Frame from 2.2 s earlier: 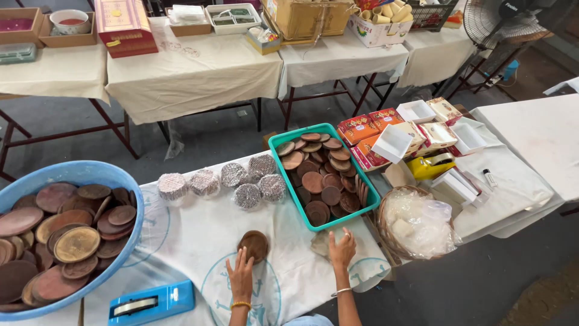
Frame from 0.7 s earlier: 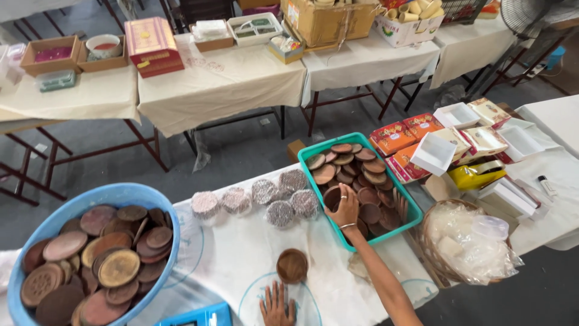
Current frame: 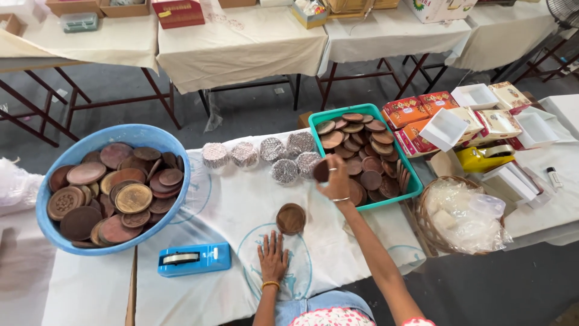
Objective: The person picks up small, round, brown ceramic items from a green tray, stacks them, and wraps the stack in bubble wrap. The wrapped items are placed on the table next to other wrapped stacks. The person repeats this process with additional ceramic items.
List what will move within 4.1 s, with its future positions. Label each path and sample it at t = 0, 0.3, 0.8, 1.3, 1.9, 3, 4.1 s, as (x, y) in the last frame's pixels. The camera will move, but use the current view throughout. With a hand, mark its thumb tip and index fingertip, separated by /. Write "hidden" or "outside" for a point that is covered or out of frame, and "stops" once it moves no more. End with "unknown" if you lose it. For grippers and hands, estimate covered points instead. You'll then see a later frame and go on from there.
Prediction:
dark brown round disc: (322, 170) (291, 216) (288, 222) (291, 222) (291, 222) (291, 222) hidden
large reddish-brown disc: hidden (354, 194) (354, 194) (354, 194) (343, 189) (349, 176) (349, 176)
carved dark brown disc: hidden hidden hidden hidden hidden (354, 200) (289, 221)
right hand: (316, 180)/(330, 154) (296, 230)/(285, 200) (300, 234)/(280, 209) (300, 212)/(298, 188) (353, 191)/(356, 187) (353, 192)/(357, 193) (296, 230)/(291, 225)

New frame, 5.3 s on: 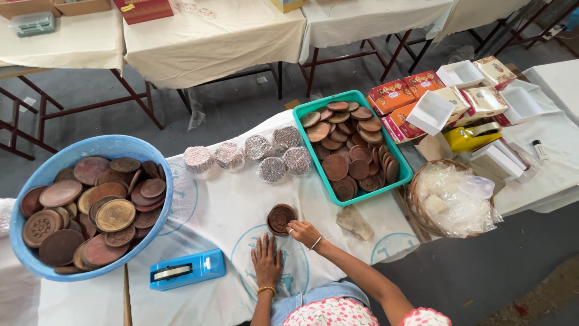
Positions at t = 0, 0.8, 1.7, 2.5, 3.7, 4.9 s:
brown rimmed disc: hidden hidden hidden hidden (314, 178) (282, 218)
left hand: (280, 250)/(272, 233) (285, 256)/(277, 240) (291, 250)/(281, 234) (292, 247)/(281, 231) (283, 252)/(273, 236) (279, 248)/(270, 233)
right hand: (292, 233)/(288, 228) (328, 151)/(341, 145) (325, 141)/(328, 141) (324, 141)/(324, 129) (326, 178)/(327, 173) (293, 205)/(294, 204)

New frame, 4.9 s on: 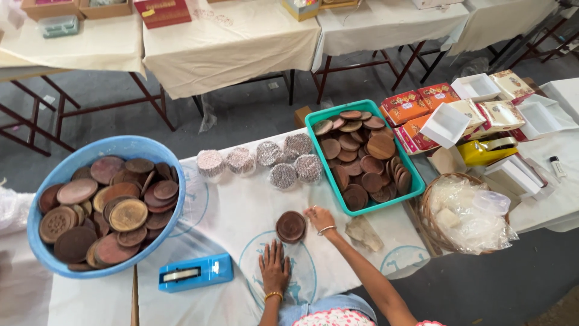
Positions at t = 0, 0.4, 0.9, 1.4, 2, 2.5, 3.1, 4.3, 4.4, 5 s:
brown rimmed disc: hidden hidden (332, 157) (292, 227) (291, 226) (289, 229) (289, 229) (263, 242) (263, 243) (272, 241)
left hand: (287, 257)/(279, 240) (288, 254)/(279, 238) (290, 259)/(282, 241) (288, 258)/(279, 242) (288, 259)/(279, 242) (288, 260)/(280, 243) (289, 259)/(280, 242) (252, 235)/(267, 230) (251, 236)/(265, 232) (259, 233)/(277, 231)
right hand: (303, 213)/(304, 212) (334, 151)/(339, 147) (328, 149)/(331, 147) (304, 243)/(302, 239) (301, 242)/(291, 235) (294, 251)/(277, 224) (302, 242)/(278, 217) (297, 239)/(286, 213) (300, 239)/(283, 216) (289, 257)/(271, 221)

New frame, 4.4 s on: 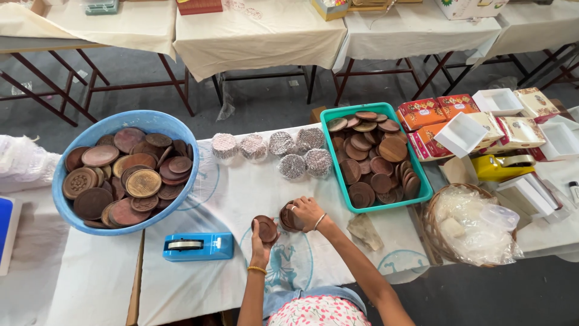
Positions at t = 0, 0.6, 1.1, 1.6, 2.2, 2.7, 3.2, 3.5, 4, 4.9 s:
brown rimmed disc: (265, 228) (273, 228) (287, 216) (286, 219) (295, 206) (305, 206) (315, 207) stops
beige wiping cloth: (365, 231) (365, 231) (365, 231) (365, 231) (365, 231) (365, 231) (365, 231) (365, 231) (356, 224) (290, 205)
left hand: (254, 219)/(268, 217) (263, 218)/(280, 219) (280, 221)/(272, 214) (292, 238)/(272, 221) (294, 240)/(272, 216) (294, 242)/(275, 219) (293, 243)/(277, 214) (279, 218)/(268, 206) (260, 213)/(279, 204) (265, 199)/(284, 189)
right hand: (302, 229)/(287, 205) (289, 244)/(276, 207) (292, 235)/(287, 196) (299, 229)/(274, 204) (293, 222)/(289, 191) (313, 224)/(307, 184) (297, 228)/(284, 203) (280, 222)/(290, 193) (341, 225)/(351, 214) (279, 213)/(279, 194)

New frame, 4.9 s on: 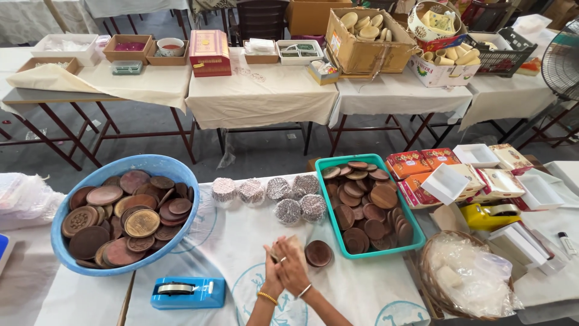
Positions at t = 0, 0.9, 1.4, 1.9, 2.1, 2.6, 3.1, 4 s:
carved dark brown disc: hidden (279, 251) (270, 249) (272, 253) (273, 255) (268, 254) (261, 251) (267, 254)
beige wiping cloth: (289, 251) (293, 246) (275, 251) (268, 252) (280, 243) (276, 250) (272, 253) (276, 246)
left hand: (264, 246)/(283, 236) (268, 243)/(285, 236) (257, 244)/(273, 234) (258, 246)/(271, 233) (261, 245)/(275, 237) (247, 248)/(268, 237) (244, 245)/(263, 234) (253, 246)/(272, 239)
right hand: (278, 261)/(278, 240) (284, 252)/(283, 237) (280, 263)/(270, 254) (272, 267)/(258, 256) (282, 260)/(273, 243) (271, 265)/(275, 245) (261, 272)/(268, 246) (265, 263)/(267, 240)

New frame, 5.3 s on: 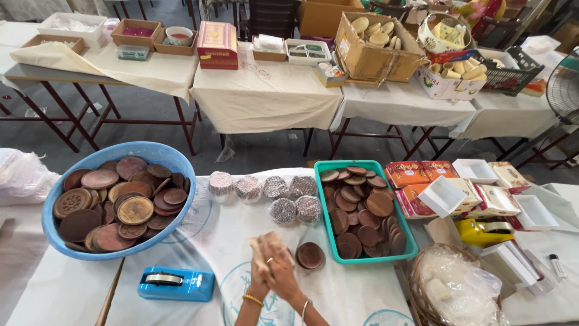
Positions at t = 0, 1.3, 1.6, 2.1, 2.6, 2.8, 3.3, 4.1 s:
carved dark brown disc: hidden (286, 261) (283, 245) (285, 263) (291, 240) (290, 247) (293, 236) (284, 242)
beige wiping cloth: (266, 247) (288, 249) (293, 250) (278, 250) (296, 256) (302, 241) (298, 251) (292, 256)
left hand: (256, 262)/(269, 237) (288, 248)/(286, 254) (275, 237)/(278, 239) (279, 266)/(281, 261) (283, 237)/(282, 233) (284, 244)/(282, 238) (283, 236)/(283, 232) (273, 235)/(278, 226)
right hand: (259, 268)/(263, 243) (298, 243)/(293, 247) (296, 248)/(288, 243) (282, 250)/(279, 242) (300, 247)/(293, 245) (302, 244)/(302, 234) (301, 246)/(297, 239) (296, 254)/(289, 247)

